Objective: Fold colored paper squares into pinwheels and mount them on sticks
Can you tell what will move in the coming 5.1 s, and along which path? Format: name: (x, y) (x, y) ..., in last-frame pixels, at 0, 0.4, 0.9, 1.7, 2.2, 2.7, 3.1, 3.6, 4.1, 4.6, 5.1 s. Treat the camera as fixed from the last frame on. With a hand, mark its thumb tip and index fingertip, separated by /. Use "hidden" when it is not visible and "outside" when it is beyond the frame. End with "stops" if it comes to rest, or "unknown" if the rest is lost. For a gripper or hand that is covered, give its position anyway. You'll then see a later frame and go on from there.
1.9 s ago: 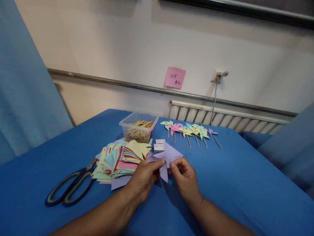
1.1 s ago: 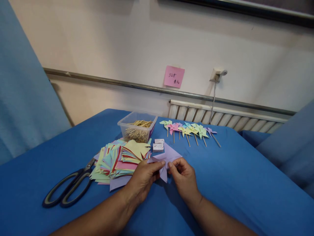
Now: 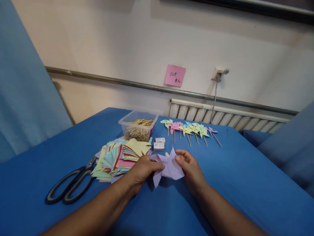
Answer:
purple paper pinwheel: (166, 167) (164, 175) (170, 162) (159, 154) (163, 158) (166, 162) (166, 163) (165, 163) (166, 165) stops
left hand: (166, 168)/(169, 163) (165, 176)/(167, 174) (170, 163)/(171, 161) (158, 153)/(159, 153) (162, 158)/(163, 158) (166, 163)/(167, 160) (166, 163)/(167, 161) (166, 164)/(166, 163) (166, 167)/(168, 165) (167, 167)/(165, 166) (167, 168)/(165, 166)
right hand: (177, 157)/(176, 152) (165, 172)/(166, 161) (173, 160)/(176, 156) (170, 166)/(175, 150) (170, 167)/(168, 167) (170, 165)/(171, 169) (170, 165)/(172, 169) (169, 166)/(171, 171) (172, 163)/(172, 153) (168, 167)/(170, 157) (167, 168)/(169, 158)

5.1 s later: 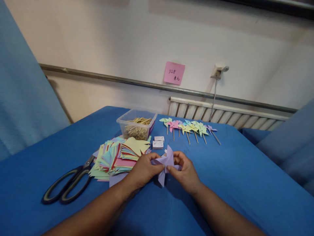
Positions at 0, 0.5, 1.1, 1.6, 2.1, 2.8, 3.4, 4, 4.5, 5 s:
purple paper pinwheel: (165, 165) (165, 168) (151, 144) (154, 147) stops
left hand: (166, 167)/(164, 165) (163, 170)/(164, 166) (151, 145)/(148, 145) (154, 148)/(151, 150) stops
right hand: (166, 167)/(168, 157) (164, 171)/(166, 161) (171, 162)/(166, 159) (170, 162)/(168, 161) (169, 162)/(168, 160) (170, 160)/(167, 158) (171, 156)/(169, 158) (163, 185)/(160, 185) (167, 182)/(162, 187) (167, 181)/(163, 180)

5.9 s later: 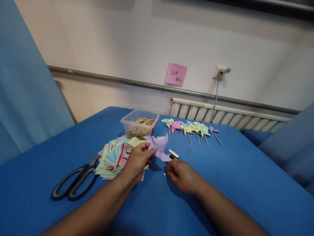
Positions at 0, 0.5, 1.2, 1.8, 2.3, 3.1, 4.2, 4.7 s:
purple paper pinwheel: (158, 147) (159, 147) (159, 148) (159, 148) (159, 148) (159, 148) (157, 146) (167, 155)
small metal thumbtack: (165, 174) hidden hidden hidden hidden hidden (167, 164) (170, 160)
left hand: (158, 148)/(155, 150) (159, 149)/(157, 149) (161, 150)/(157, 151) (160, 149)/(156, 149) (160, 149)/(157, 149) (160, 149)/(156, 149) (157, 148)/(154, 148) (169, 159)/(165, 159)
right hand: (172, 174)/(168, 176) (166, 176)/(163, 176) (166, 173)/(165, 175) (161, 175)/(158, 174) unknown

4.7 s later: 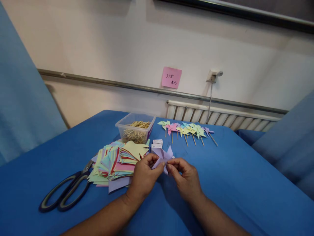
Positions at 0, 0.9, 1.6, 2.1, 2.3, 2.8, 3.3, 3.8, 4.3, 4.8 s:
purple paper pinwheel: (163, 159) (165, 161) (164, 162) (166, 162) (165, 162) (166, 161) (165, 160) (166, 161) (166, 162) (169, 165)
left hand: (165, 163)/(161, 163) (167, 165)/(163, 165) (167, 165)/(164, 165) (167, 165)/(162, 166) (167, 165)/(163, 165) (166, 166)/(163, 166) (166, 166)/(163, 166) (167, 167)/(164, 167) stops
right hand: (170, 167)/(167, 166) (172, 166)/(169, 166) (172, 166)/(170, 166) (170, 167)/(169, 168) (169, 167)/(170, 170) (170, 168)/(168, 170) (170, 170)/(169, 171) (171, 170)/(169, 171) (170, 168)/(174, 160) (169, 168)/(168, 160)

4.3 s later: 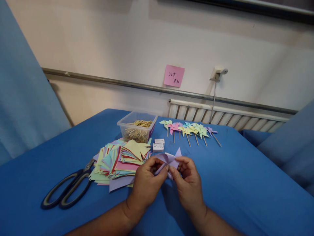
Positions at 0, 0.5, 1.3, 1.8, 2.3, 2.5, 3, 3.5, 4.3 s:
purple paper pinwheel: (168, 162) (171, 165) stops
left hand: (169, 168)/(166, 166) (168, 170)/(168, 164) (168, 170)/(169, 168) (168, 171)/(167, 170) (170, 170)/(169, 160) (172, 171)/(170, 155) (169, 171)/(171, 168) (168, 172)/(171, 170) (170, 173)/(170, 173)
right hand: (172, 168)/(176, 160) (171, 169)/(170, 160) (172, 170)/(170, 166) (172, 171)/(171, 163) (172, 172)/(171, 165) (173, 173)/(171, 162) (173, 173)/(173, 165) (174, 172)/(173, 169) (174, 173)/(172, 166)

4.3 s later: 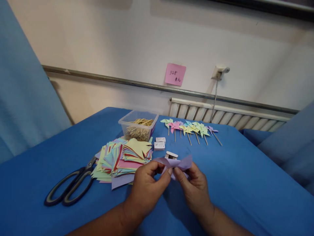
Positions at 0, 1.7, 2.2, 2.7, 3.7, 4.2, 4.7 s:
purple paper pinwheel: (173, 165) hidden hidden (174, 176) (165, 158) stops
wooden stick: hidden hidden hidden (137, 131) (175, 146) (184, 142) (183, 159)
right hand: (176, 171)/(174, 164) (129, 124)/(129, 122) (127, 120)/(131, 121) (153, 134)/(156, 128) (190, 153)/(190, 155) (199, 148)/(197, 146) (197, 147)/(193, 150)

